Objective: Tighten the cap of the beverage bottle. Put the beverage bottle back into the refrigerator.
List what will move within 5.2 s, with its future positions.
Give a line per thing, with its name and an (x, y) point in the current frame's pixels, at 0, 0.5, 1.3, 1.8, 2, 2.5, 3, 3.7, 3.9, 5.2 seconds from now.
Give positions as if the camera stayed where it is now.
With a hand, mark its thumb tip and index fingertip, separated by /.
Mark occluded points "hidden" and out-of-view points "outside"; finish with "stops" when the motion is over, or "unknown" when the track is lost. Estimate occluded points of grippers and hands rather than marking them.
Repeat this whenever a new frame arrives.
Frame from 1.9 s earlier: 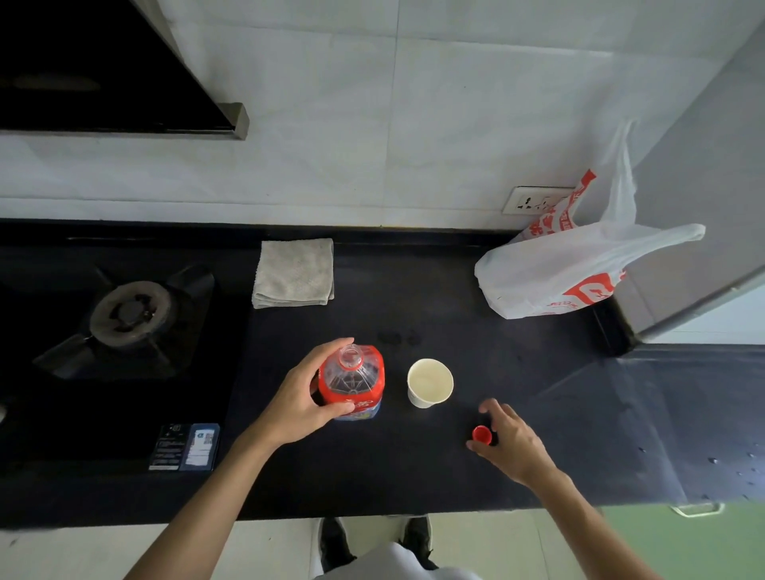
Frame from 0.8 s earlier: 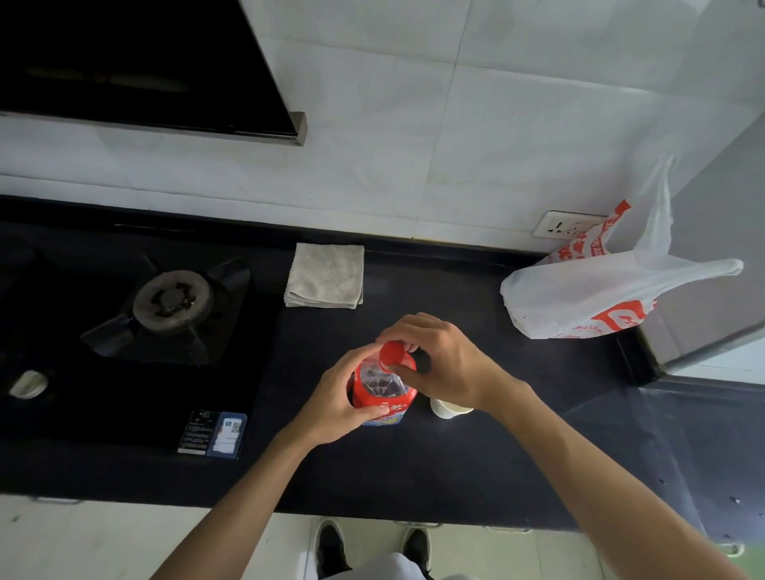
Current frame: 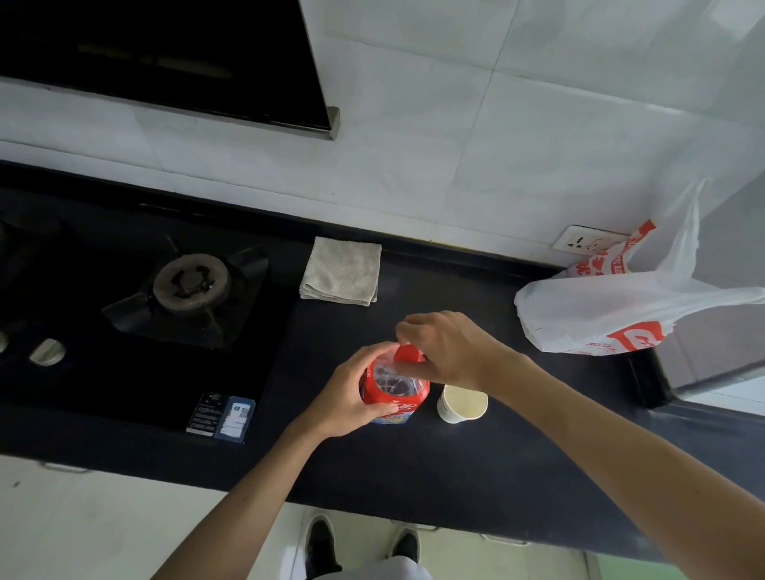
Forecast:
red bottle cap: (408, 355) (406, 359) (404, 359) (407, 356) (405, 358) (407, 359) (394, 344) (412, 77) (392, 67) hidden
iced tea bottle with red and blue label: (394, 387) (394, 388) (395, 389) (395, 390) (396, 391) (395, 389) (383, 380) (379, 230) (381, 253) hidden
left hand: (399, 405)/(396, 344) (398, 405)/(394, 346) (401, 404)/(394, 348) (401, 407)/(399, 347) (399, 407)/(399, 350) (400, 410)/(395, 342) (355, 416)/(348, 355) (269, 239)/(325, 259) (253, 256)/(317, 277) unknown
right hand: (388, 363)/(400, 344) (409, 366)/(385, 342) (399, 366)/(385, 335) (384, 351)/(428, 355) (388, 367)/(399, 337) (390, 390)/(403, 347) (375, 395)/(385, 338) (393, 216)/(404, 106) (388, 237)/(383, 109) unknown

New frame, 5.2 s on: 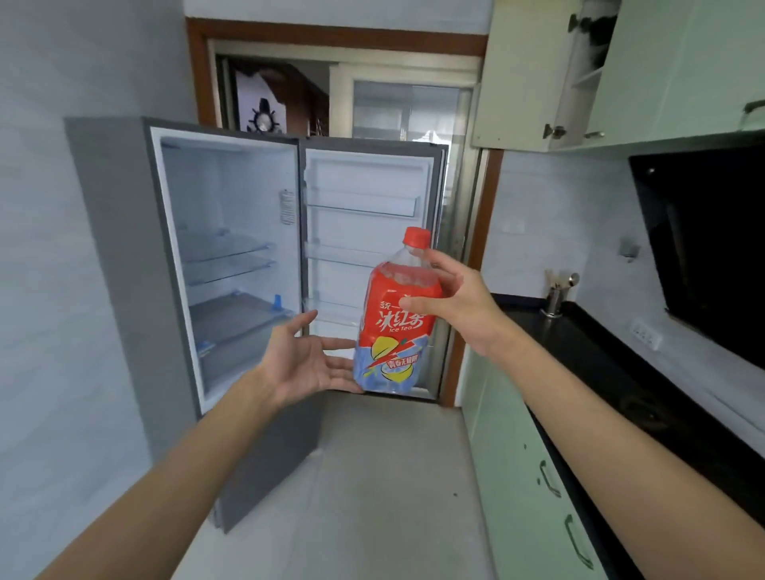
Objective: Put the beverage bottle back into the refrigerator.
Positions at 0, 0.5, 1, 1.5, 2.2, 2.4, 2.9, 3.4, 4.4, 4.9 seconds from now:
red bottle cap: (417, 237) (286, 207) (266, 179) (270, 174) (256, 178) (253, 173) (242, 176) (223, 174) (202, 188) (199, 189)
iced tea bottle with red and blue label: (398, 321) (284, 283) (268, 240) (274, 225) (260, 220) (256, 213) (243, 213) (225, 209) (204, 221) (202, 221)
left hand: (329, 313)/(362, 350) (223, 297)/(267, 325) (213, 259)/(249, 279) (229, 243)/(257, 261) (221, 232)/(246, 249) (220, 228)/(243, 242) (208, 227)/(230, 239) (192, 224)/(208, 235) (175, 225)/(190, 232) (184, 224)/(191, 230)
right hand: (402, 304)/(410, 256) (285, 267)/(290, 227) (268, 224)/(268, 193) (271, 210)/(268, 186) (257, 206)/(256, 187) (253, 200)/(253, 181) (243, 202)/(241, 185) (224, 199)/(220, 183) (203, 212)/(198, 198) (199, 210)/(197, 198)

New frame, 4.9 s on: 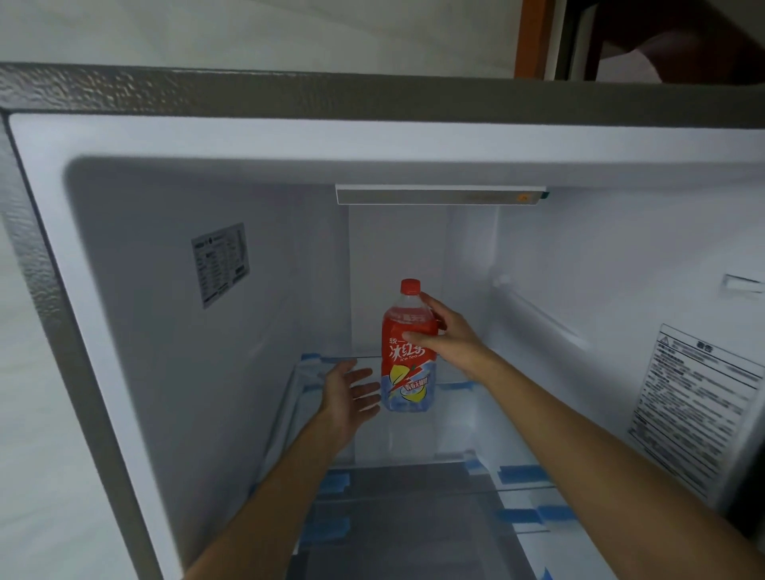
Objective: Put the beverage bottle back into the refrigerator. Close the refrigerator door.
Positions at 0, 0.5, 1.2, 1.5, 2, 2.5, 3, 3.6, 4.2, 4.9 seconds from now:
left hand: (360, 362)/(377, 374) (382, 447)/(367, 412) outside outside outside unknown
right hand: (401, 336)/(417, 297) (418, 427)/(437, 379) outside outside outside unknown

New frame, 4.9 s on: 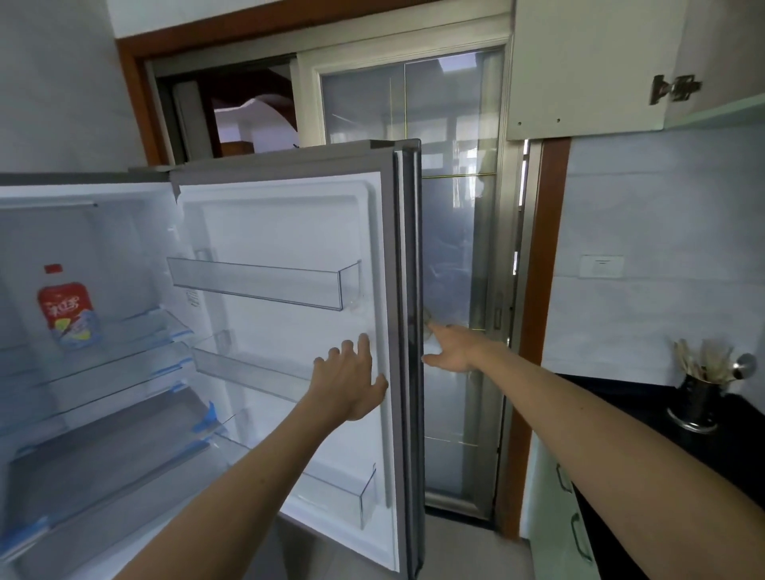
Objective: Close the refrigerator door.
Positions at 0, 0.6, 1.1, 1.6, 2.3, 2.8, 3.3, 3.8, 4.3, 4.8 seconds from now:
gray upper refrigerator door: (299, 341) (300, 344) (291, 358) (253, 373) (64, 409) (24, 405) (17, 371) (39, 342) (42, 330) (34, 326)
left hand: (383, 371)/(362, 335) (384, 356)/(360, 301) (320, 364)/(289, 302) (194, 373)/(137, 304) outside outside outside outside outside outside
right hand: (420, 359)/(425, 329) (421, 358)/(415, 311) (379, 324)/(372, 292) (282, 252)/(269, 209) outside outside outside outside outside outside

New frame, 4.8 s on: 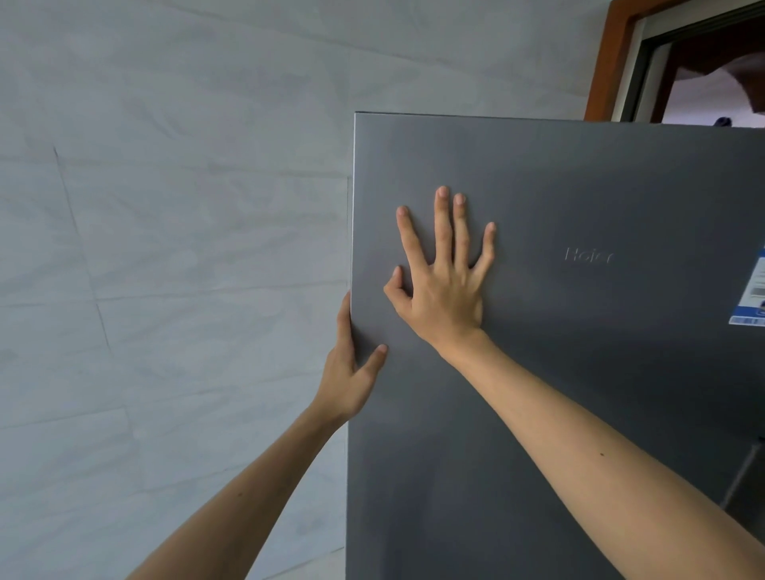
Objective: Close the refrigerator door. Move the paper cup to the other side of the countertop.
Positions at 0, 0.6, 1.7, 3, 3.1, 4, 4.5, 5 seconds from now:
gray upper refrigerator door: (550, 365) (542, 399) hidden hidden hidden hidden hidden hidden
left hand: (384, 343)/(354, 289) (341, 380)/(325, 317) unknown
right hand: (406, 264)/(410, 206) (384, 279)/(396, 211) outside unknown

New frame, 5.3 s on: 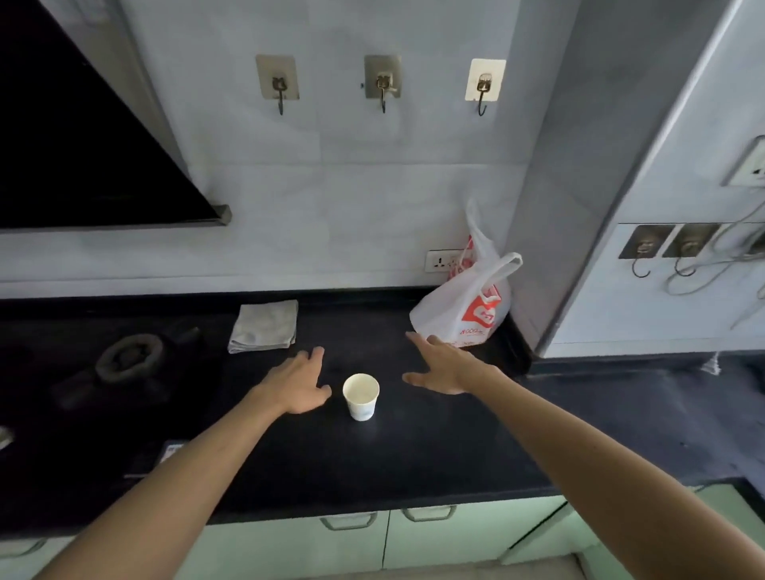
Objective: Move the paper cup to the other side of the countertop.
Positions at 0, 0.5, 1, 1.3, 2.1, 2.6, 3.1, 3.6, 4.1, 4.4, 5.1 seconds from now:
white paper cup: (361, 396) (361, 396) (361, 396) (361, 396) (359, 362) (366, 301) (359, 264) (362, 256) (291, 260) (177, 304) outside
left hand: (328, 385)/(318, 345) (327, 404)/(320, 374) (338, 408)/(330, 383) (342, 412)/(332, 387) (334, 371)/(342, 367) (331, 304)/(348, 308) (319, 263)/(345, 272) (317, 256)/(346, 265) (237, 270)/(272, 273) (93, 329)/(154, 323) outside
right hand: (403, 375)/(407, 330) (376, 398)/(384, 359) (365, 409)/(378, 371) (359, 414)/(371, 371) (346, 373)/(365, 339) (355, 314)/(370, 279) (351, 275)/(362, 238) (350, 262)/(359, 227) (279, 269)/(281, 228) (156, 322)/(157, 266) outside

